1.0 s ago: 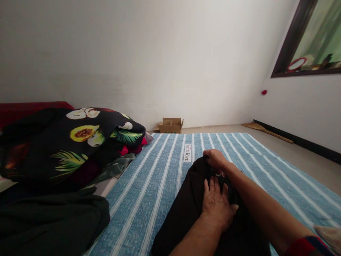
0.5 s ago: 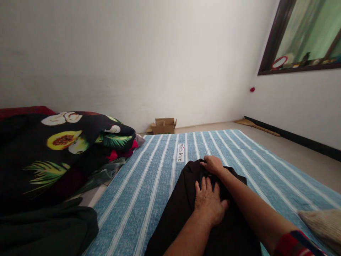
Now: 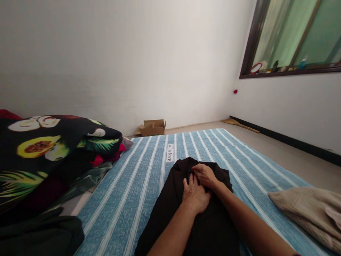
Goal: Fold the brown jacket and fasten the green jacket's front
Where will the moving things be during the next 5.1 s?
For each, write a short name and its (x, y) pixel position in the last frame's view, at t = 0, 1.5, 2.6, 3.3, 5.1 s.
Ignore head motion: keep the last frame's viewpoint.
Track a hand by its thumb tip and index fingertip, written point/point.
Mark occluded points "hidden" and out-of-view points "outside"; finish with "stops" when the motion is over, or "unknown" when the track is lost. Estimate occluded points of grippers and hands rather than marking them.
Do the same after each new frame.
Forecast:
dark brown jacket: (193, 210) (198, 224) (193, 215) (193, 215) (192, 212)
left hand: (213, 192)/(204, 177) (199, 207)/(193, 193) (173, 188)/(170, 191) (173, 188)/(173, 188) unknown
right hand: (195, 170)/(191, 173) (219, 211)/(219, 201) (223, 199)/(224, 204) (223, 204)/(220, 202) (225, 203)/(224, 192)

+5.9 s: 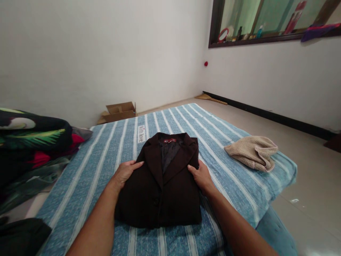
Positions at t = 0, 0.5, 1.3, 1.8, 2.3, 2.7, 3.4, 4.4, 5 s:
dark brown jacket: (164, 181) (165, 185) (164, 176) (167, 164) (167, 163) (167, 163) (166, 165) (167, 174) (167, 175)
right hand: (188, 166)/(189, 160) (187, 167)/(189, 161) (196, 145)/(195, 144) (190, 142)/(188, 143) (191, 139)/(192, 143) (191, 142)/(189, 146) (190, 140)/(194, 143) stops

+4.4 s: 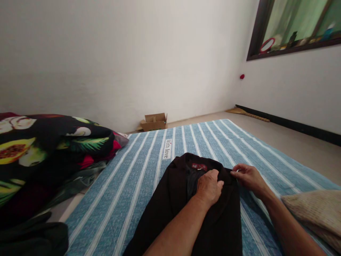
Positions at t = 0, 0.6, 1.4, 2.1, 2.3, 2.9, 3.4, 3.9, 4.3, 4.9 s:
dark brown jacket: (192, 208) (193, 210) (190, 201) (190, 195) (189, 194) (190, 195) (191, 195) (190, 196) (191, 197) (189, 201)
left hand: (223, 183)/(220, 178) (223, 184)/(220, 179) (170, 168)/(173, 166) (176, 163)/(179, 161) (176, 161)/(178, 160) (175, 160)/(177, 156) (175, 161)/(176, 157) (175, 160)/(176, 158) (175, 160)/(177, 159) (173, 159)/(174, 156)
right hand: (229, 171)/(233, 173) (228, 170)/(231, 175) (189, 162)/(184, 154) (189, 163)/(186, 159) (187, 163)/(185, 160) (187, 162)/(185, 160) (187, 162)/(184, 159) (186, 160)/(186, 157) (187, 162)/(186, 154) (188, 160)/(186, 152)

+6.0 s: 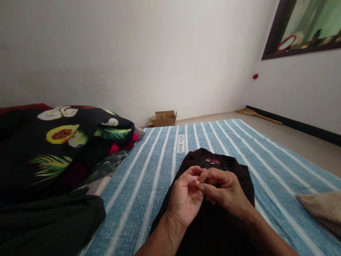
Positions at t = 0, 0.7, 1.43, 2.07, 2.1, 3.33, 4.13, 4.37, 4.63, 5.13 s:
dark brown jacket: (207, 210) (207, 210) (207, 210) (207, 210) (207, 210) (206, 198) (242, 152) (244, 124) (237, 128) (236, 130)
left hand: (199, 179)/(199, 170) (201, 181)/(199, 172) (202, 181)/(199, 173) (201, 180)/(198, 172) (201, 180)/(198, 172) (191, 161)/(186, 165) (203, 130)/(199, 125) (216, 109)/(210, 107) (219, 123)/(215, 124) (227, 136)/(222, 133)
right hand: (199, 187)/(200, 188) (200, 185)/(201, 186) (203, 179)/(203, 185) (201, 188)/(198, 186) (201, 188)/(198, 187) (238, 182)/(236, 184) (260, 133)/(257, 121) (259, 101)/(257, 92) (247, 118)/(252, 117) (249, 129)/(255, 132)

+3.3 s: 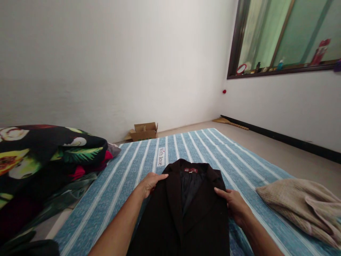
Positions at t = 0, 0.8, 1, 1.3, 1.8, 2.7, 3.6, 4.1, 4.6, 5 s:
dark brown jacket: (184, 212) (207, 163) (212, 136) (211, 139) (211, 141) (214, 140) (210, 154) stops
left hand: (171, 176)/(167, 181) (178, 145)/(175, 140) (190, 124)/(185, 122) (197, 136)/(194, 136) (205, 146)/(200, 144) (208, 154)/(207, 156) (167, 241)/(171, 235) outside outside outside
right hand: (213, 189)/(213, 192) (223, 144)/(221, 133) (222, 116)/(220, 109) (219, 129)/(223, 128) (222, 138)/(227, 141) (202, 146)/(203, 147) (184, 208)/(183, 204) (180, 227)/(177, 219) (185, 223)/(177, 221) (189, 212)/(186, 208)

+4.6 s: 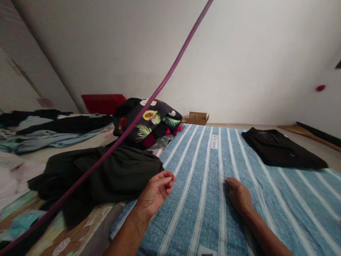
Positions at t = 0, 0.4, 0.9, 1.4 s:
left hand: (173, 180)/(172, 175) (180, 189)/(178, 187) (191, 186)/(191, 186) (202, 169)/(198, 161)
right hand: (231, 186)/(223, 183) (237, 181)/(234, 178) outside outside

